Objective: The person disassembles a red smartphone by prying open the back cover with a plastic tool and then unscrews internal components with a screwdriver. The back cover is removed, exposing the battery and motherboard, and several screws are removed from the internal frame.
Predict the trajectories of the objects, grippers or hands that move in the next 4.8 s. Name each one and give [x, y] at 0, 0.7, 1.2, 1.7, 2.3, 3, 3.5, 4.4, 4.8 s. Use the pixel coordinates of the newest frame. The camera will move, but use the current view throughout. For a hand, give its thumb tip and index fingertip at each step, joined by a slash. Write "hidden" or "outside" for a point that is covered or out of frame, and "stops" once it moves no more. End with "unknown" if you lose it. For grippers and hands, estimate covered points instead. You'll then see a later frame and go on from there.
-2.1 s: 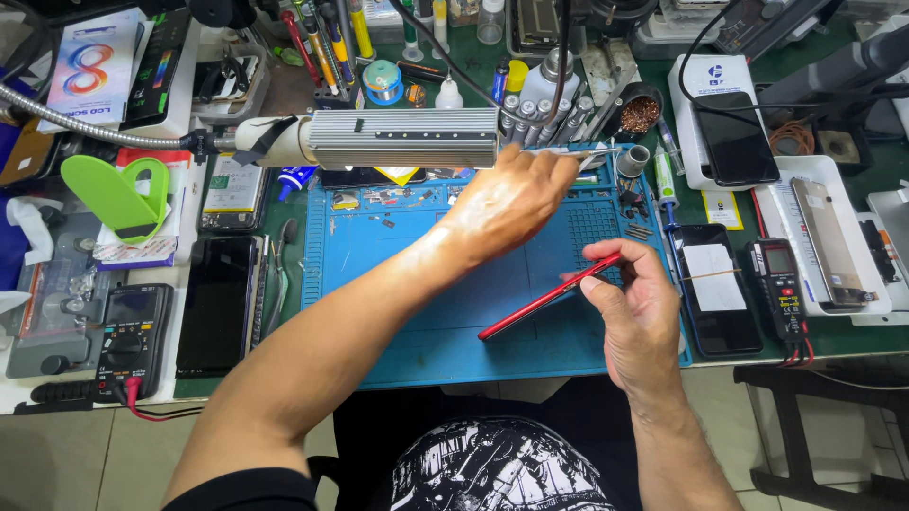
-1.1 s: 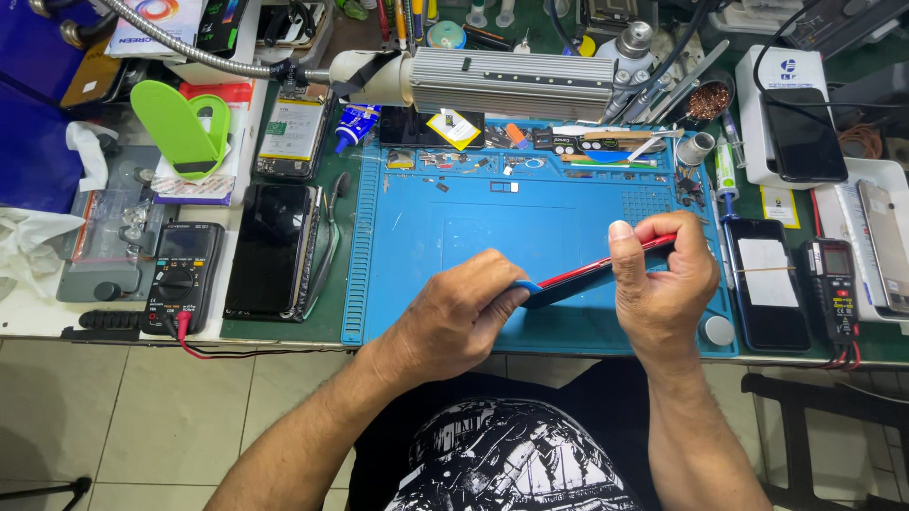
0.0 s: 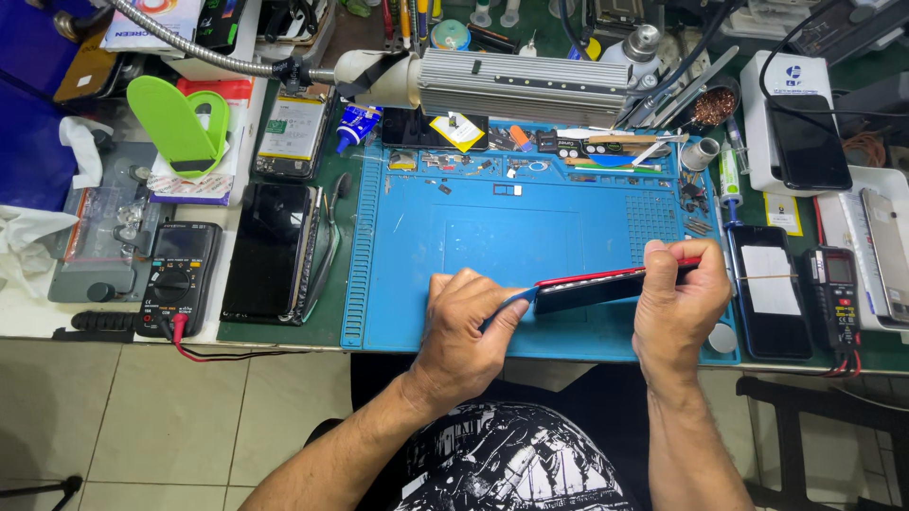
red smartphone (main body): [611, 287] [612, 288] [609, 290] [562, 277] [567, 265] [570, 272] [579, 259] [563, 260] [547, 256]
red phone back cover with dark inside: [611, 275] [612, 275] [609, 278] [559, 269] [563, 253] [570, 265] [578, 248] [555, 254] [539, 251]
blue plastic pry pick: [517, 298] [533, 303] [536, 298] [504, 294] [519, 269] [539, 283] [538, 258] [478, 260] hidden
left hand: [526, 304]/[532, 302] [532, 305]/[515, 334] [528, 311]/[534, 310] [532, 313]/[521, 270] [539, 280]/[539, 252] [562, 293]/[558, 272] [547, 264]/[558, 251] [483, 246]/[491, 249] [520, 251]/[531, 262]
right hand: [661, 242]/[663, 265] [664, 249]/[666, 267] [667, 248]/[664, 270] [609, 243]/[588, 265] [593, 254]/[613, 233] [549, 302]/[627, 241] [521, 283]/[619, 228] [520, 286]/[596, 223] [514, 285]/[577, 217]

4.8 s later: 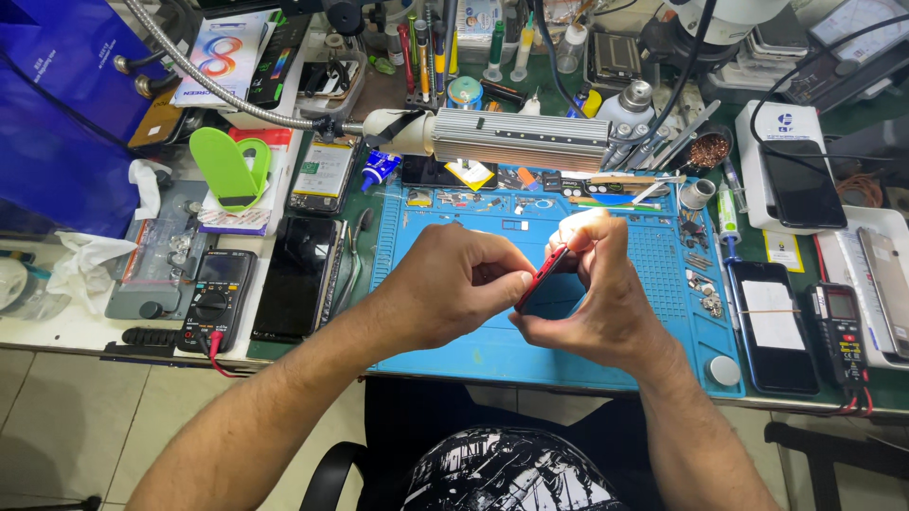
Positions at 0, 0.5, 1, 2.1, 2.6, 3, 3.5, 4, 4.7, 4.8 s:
red smartphone (main body): [548, 282] [539, 291] [547, 296] [541, 295] [566, 283] [584, 269] [594, 278] [590, 278] [600, 287] [599, 278]
red phone back cover with dark inside: [541, 278] [532, 282] [540, 284] [534, 288] [562, 275] [583, 262] [594, 267] [589, 264] [596, 274] [595, 265]
blue plastic pry pick: hidden hidden hidden hidden [494, 293] [494, 293] [478, 289] [533, 270] [549, 315] [547, 313]
left hand: [522, 277]/[532, 287] [514, 282]/[518, 296] [521, 287]/[528, 304] [503, 311]/[515, 312] [531, 297]/[559, 283] [520, 265]/[548, 264] [486, 302]/[470, 273] [534, 273]/[550, 265] [548, 318]/[550, 311] [545, 322]/[541, 324]
right hand: [519, 309]/[575, 248] [508, 322]/[559, 259] [506, 329]/[562, 261] [501, 330]/[558, 263] [519, 311]/[594, 248] [538, 298]/[620, 242] [557, 287]/[644, 236] [574, 272]/[647, 243] [600, 272]/[670, 258] [598, 274]/[671, 258]

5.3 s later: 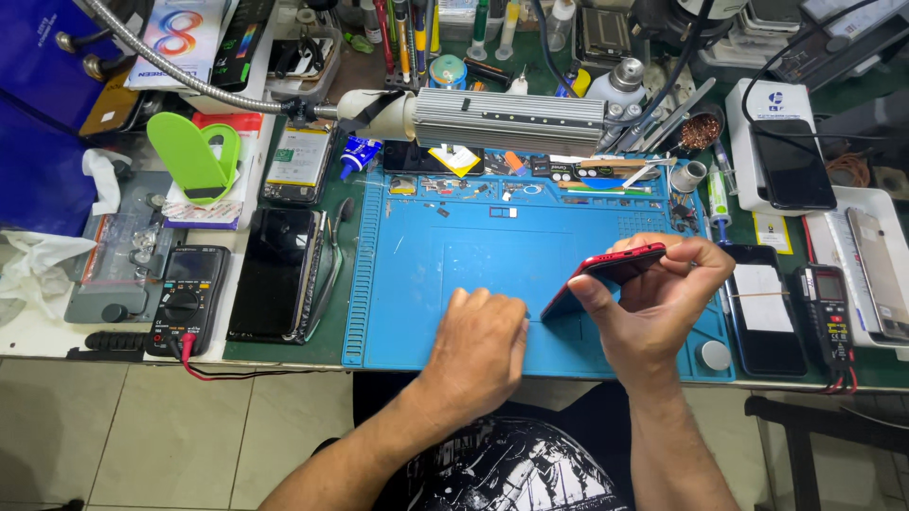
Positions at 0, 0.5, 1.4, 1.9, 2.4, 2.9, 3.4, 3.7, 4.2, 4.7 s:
red smartphone (main body): [596, 278] [563, 285] [517, 297] [507, 305] [496, 307] [492, 308] [494, 310] [492, 311] [491, 310] [495, 305]
red phone back cover with dark inside: [594, 268] [559, 283] [513, 297] [491, 299] [475, 297] [470, 300] [469, 300] [466, 300] [462, 300] [468, 292]
left hand: [524, 319]/[511, 332] [531, 348]/[548, 233] [502, 359]/[524, 262] [470, 325]/[471, 335] [456, 325]/[453, 346] [456, 326]/[435, 348] [449, 323]/[427, 347] [448, 323]/[429, 345] [446, 326]/[433, 345] [454, 320]/[431, 341]
right hand: [586, 282]/[673, 253] [532, 326]/[605, 253] [510, 338]/[535, 263] [482, 348]/[510, 268] [473, 348]/[491, 273] [474, 348]/[488, 278] [466, 343]/[485, 279] [466, 344]/[482, 282] [466, 347]/[477, 285] [472, 337]/[488, 278]

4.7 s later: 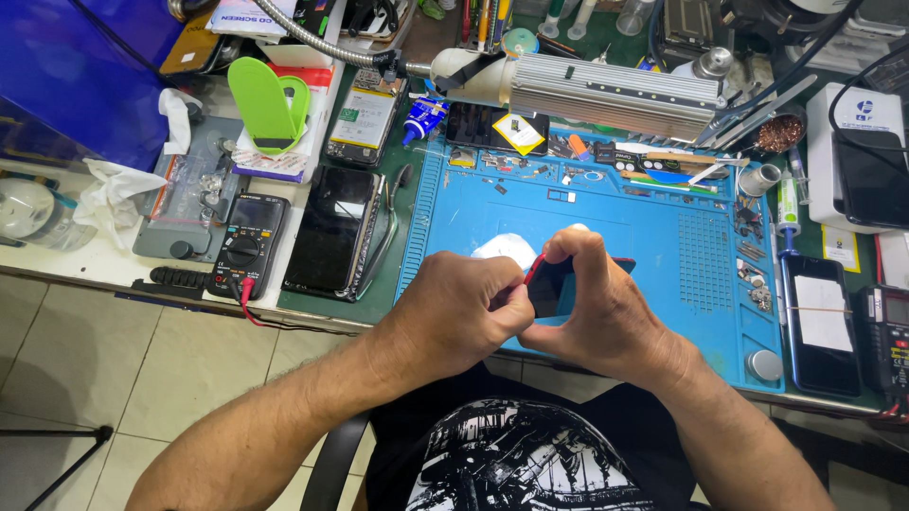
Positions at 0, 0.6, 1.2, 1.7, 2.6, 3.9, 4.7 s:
red smartphone (main body): [561, 290] [570, 289] [578, 289] [586, 289] [547, 291] [606, 310] [697, 321]
red phone back cover with dark inside: [534, 274] [552, 271] [559, 280] [563, 280] [521, 292] [585, 305] [567, 296]
left hand: [519, 299]/[495, 317] [527, 291]/[506, 313] [531, 313]/[501, 326] [544, 303]/[551, 318] [505, 300]/[531, 301] [581, 326]/[599, 315] [532, 290]/[572, 316]
right hand: [527, 320]/[556, 262] [539, 322]/[576, 253] [562, 318]/[587, 258] [560, 323]/[593, 249] [551, 328]/[543, 253] [602, 364]/[593, 343] [652, 361]/[761, 330]

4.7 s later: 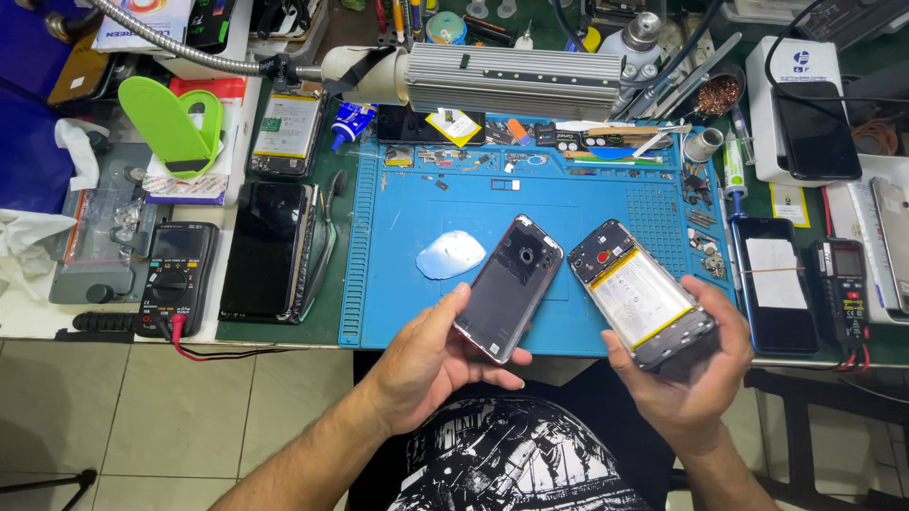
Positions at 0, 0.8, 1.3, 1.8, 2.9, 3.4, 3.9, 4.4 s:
red smartphone (main body): [642, 298] [626, 307] [616, 369] [596, 371] [585, 360] [588, 356] [584, 353] [591, 335]
red phone back cover with dark inside: [508, 288] [500, 255] [595, 196] [615, 201] [609, 202] [618, 198] stops
left hand: [471, 288]/[517, 308] [453, 248]/[458, 256] [562, 163]/[563, 172] [586, 170]/[588, 175] [581, 169]/[582, 165] [589, 165]/[591, 165] [589, 160]/[590, 152] [500, 186]/[489, 176]
right hand: [603, 344]/[702, 302] [662, 349]/[693, 307] [670, 403]/[687, 347] [653, 401]/[660, 342] [644, 388]/[638, 337] [645, 383]/[638, 333] [642, 381]/[636, 333] [643, 367]/[642, 321]

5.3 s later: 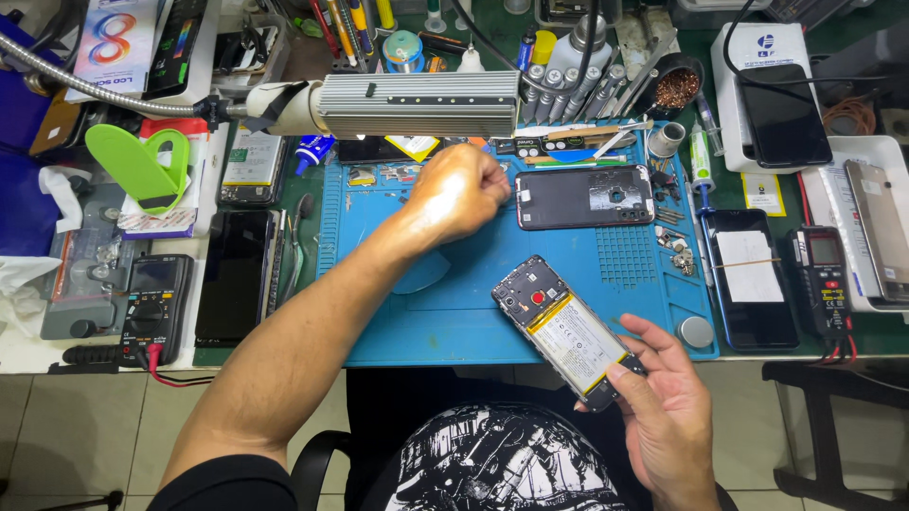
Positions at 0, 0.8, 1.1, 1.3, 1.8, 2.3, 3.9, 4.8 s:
red smartphone (main body): [568, 334] [566, 330] [550, 327] [553, 327] [513, 293] [504, 299] [489, 294] [489, 294]
blue plastic pry pick: [422, 273] [422, 273] [422, 268] [369, 238] [326, 244] stops
silver precision screwdriver: hidden hidden hidden hidden hidden hidden [625, 132] [608, 243]
left hand: [499, 189]/[494, 203] [418, 235]/[389, 246] [425, 274]/[394, 265] [380, 245]/[360, 247] [519, 333]/[478, 257] [505, 349]/[514, 264] [467, 327]/[451, 267] [467, 326]/[450, 263]
right hand: [611, 369]/[623, 321] [602, 372]/[617, 316] [567, 378]/[577, 307] [556, 385]/[549, 329] [482, 355]/[504, 296] [577, 319]/[577, 329] [629, 137]/[653, 125] [582, 251]/[610, 218]

